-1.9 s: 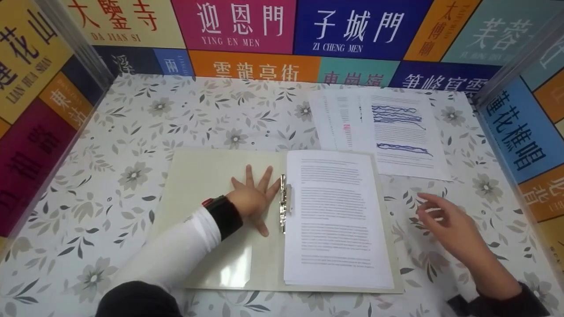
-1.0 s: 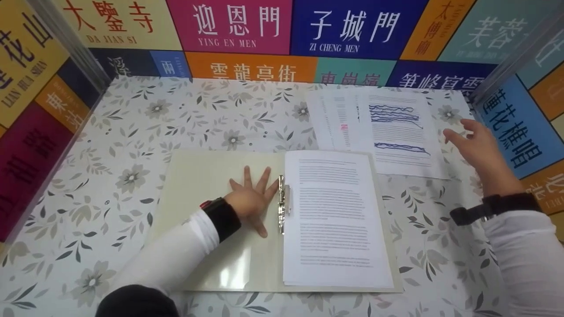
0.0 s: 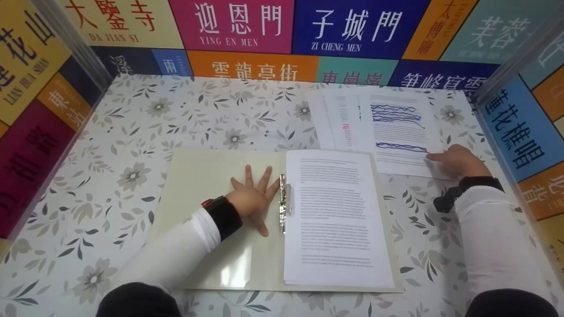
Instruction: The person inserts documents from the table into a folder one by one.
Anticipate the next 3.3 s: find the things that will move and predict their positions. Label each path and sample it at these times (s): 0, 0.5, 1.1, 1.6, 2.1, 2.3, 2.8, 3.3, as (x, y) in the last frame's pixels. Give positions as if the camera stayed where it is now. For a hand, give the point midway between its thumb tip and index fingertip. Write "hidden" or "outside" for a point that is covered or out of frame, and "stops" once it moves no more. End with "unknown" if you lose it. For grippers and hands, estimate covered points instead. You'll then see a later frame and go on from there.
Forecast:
right hand: (445, 151) (438, 157) (436, 158) (434, 158) (433, 158) (432, 158) (441, 150) (452, 151)

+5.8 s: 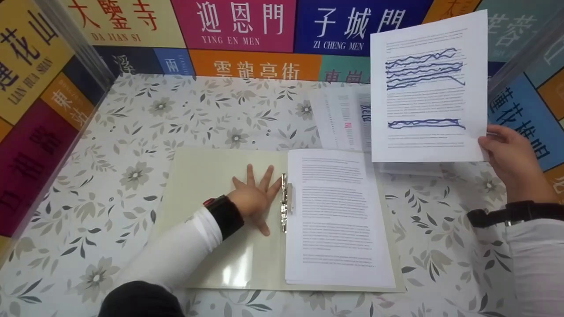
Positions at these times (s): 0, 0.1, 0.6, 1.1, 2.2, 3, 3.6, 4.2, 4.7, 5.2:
printed sheet with two blue scribbled blocks: (427, 93) (428, 92) (424, 90) hidden (376, 163) (352, 194) (343, 210) (340, 212) stops

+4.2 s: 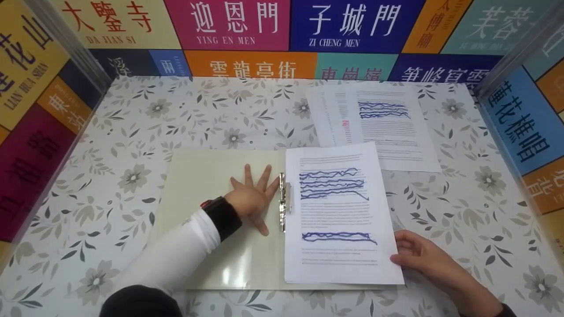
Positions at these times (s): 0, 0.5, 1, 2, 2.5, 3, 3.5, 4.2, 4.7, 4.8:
right hand: (393, 246) (391, 244) (392, 242) (397, 242) (402, 234) (420, 189) (431, 146) (430, 145) (422, 150) (422, 150)

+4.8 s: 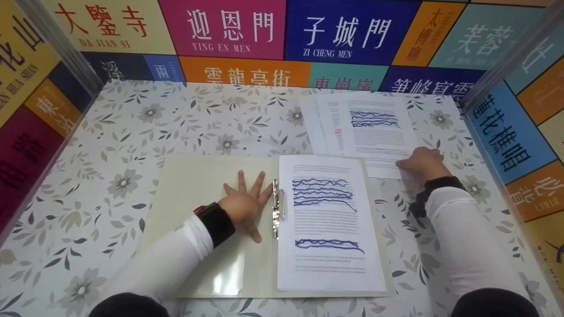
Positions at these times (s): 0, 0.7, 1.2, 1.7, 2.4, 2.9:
right hand: (411, 159) (411, 159) (411, 158) (413, 154) (415, 149) (420, 149)

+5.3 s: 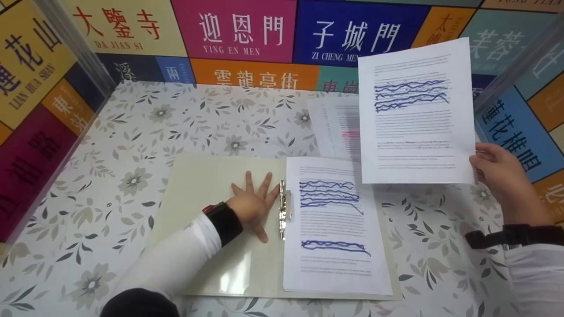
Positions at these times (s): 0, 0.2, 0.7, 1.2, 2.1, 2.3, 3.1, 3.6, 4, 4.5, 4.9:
printed sheet with one blue scribbled block: hidden (410, 121) (386, 154) (356, 190) (338, 219) stops

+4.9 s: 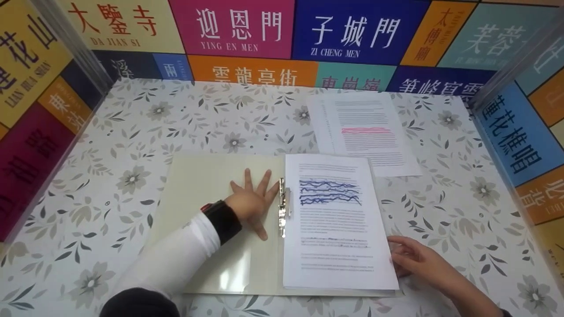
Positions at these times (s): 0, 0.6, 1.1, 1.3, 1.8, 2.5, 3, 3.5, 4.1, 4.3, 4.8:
right hand: (394, 244) (409, 220) (429, 157) (434, 144) (426, 146) (405, 155) stops

